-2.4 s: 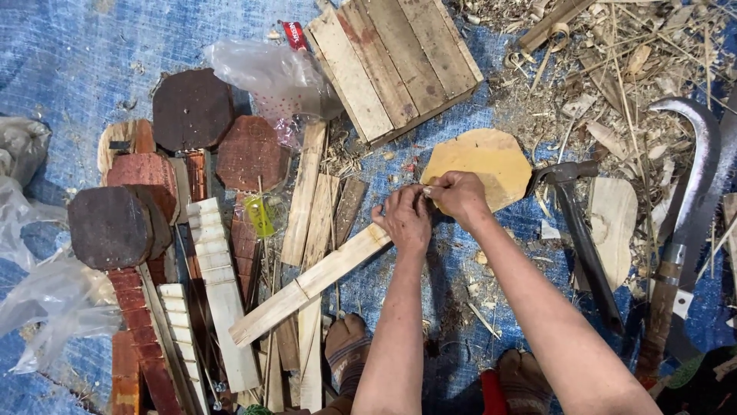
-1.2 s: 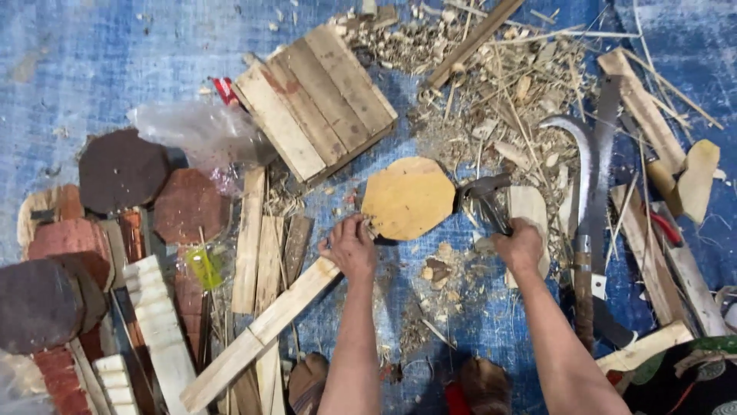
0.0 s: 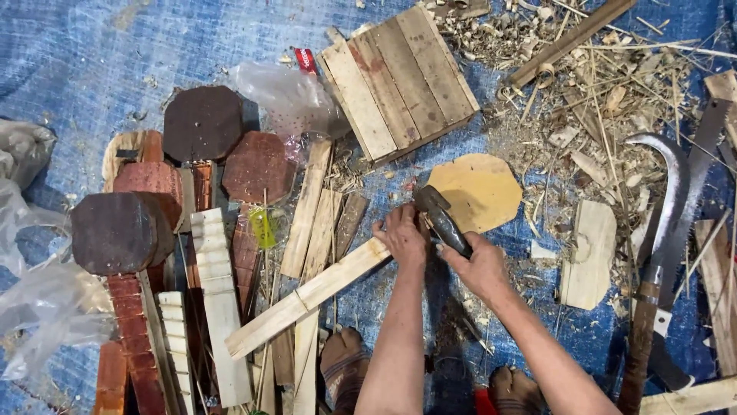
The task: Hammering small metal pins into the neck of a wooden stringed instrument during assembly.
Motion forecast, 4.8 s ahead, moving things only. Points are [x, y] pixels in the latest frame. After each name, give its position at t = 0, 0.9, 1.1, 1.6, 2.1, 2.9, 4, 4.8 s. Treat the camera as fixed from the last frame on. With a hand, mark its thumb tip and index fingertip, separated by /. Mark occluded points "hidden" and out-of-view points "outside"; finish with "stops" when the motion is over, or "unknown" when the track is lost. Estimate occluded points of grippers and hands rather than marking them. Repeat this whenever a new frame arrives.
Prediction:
right hand: [445, 248]/[456, 250] [443, 243]/[453, 253] [447, 239]/[457, 250] [449, 234]/[455, 243] [446, 240]/[450, 252] [454, 230]/[454, 246] [453, 234]/[455, 252] [458, 234]/[457, 249]

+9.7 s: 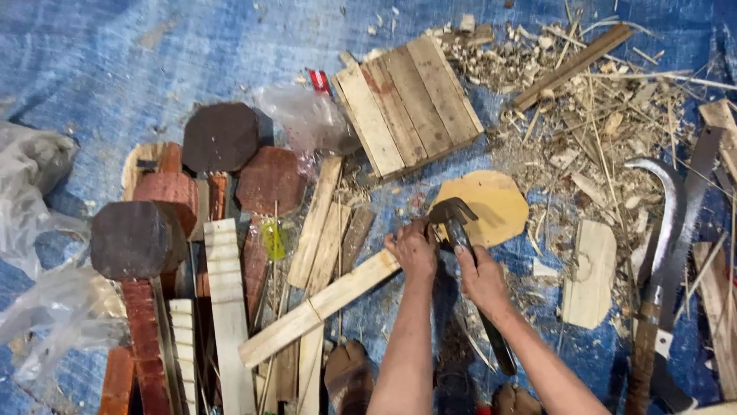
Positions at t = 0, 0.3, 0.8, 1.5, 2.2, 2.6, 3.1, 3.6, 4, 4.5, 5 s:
claw hammer with black handle: [464, 247] [468, 243] [467, 250] [464, 248] [466, 247] [476, 243] [486, 250] stops
left hand: [430, 223]/[427, 222] [431, 220]/[427, 220] [431, 224]/[428, 219] [430, 223]/[429, 231] [434, 223]/[430, 219] [433, 225]/[428, 221] [436, 235]/[420, 215] [455, 258]/[457, 243] [469, 321]/[464, 317] [429, 271]/[404, 243] [411, 270]/[385, 259]
right hand: [459, 248]/[459, 267] [467, 249]/[462, 261] [463, 252]/[462, 265] [463, 250]/[463, 267] [461, 250]/[462, 269] [471, 248]/[466, 268] [483, 251]/[480, 268] stops

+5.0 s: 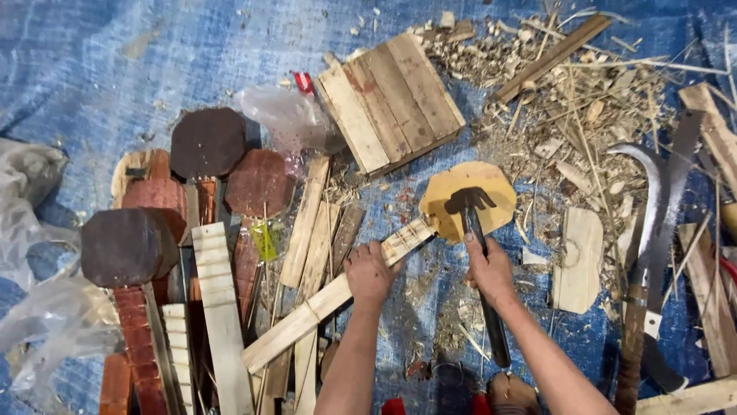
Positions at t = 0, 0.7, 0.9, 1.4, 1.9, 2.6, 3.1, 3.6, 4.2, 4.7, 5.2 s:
claw hammer with black handle: [476, 235] [454, 230] [455, 237] [455, 236] [458, 239] [461, 243] [452, 241] [449, 250] [456, 254] [498, 222] [567, 249]
right hand: [470, 235]/[467, 255] [453, 237]/[448, 251] [453, 240]/[449, 256] [449, 241]/[450, 257] [453, 242]/[454, 253] [454, 244]/[455, 254] [447, 241]/[452, 255] [450, 252]/[446, 272] [451, 255]/[450, 276] [488, 234]/[507, 228] [547, 250]/[567, 245]

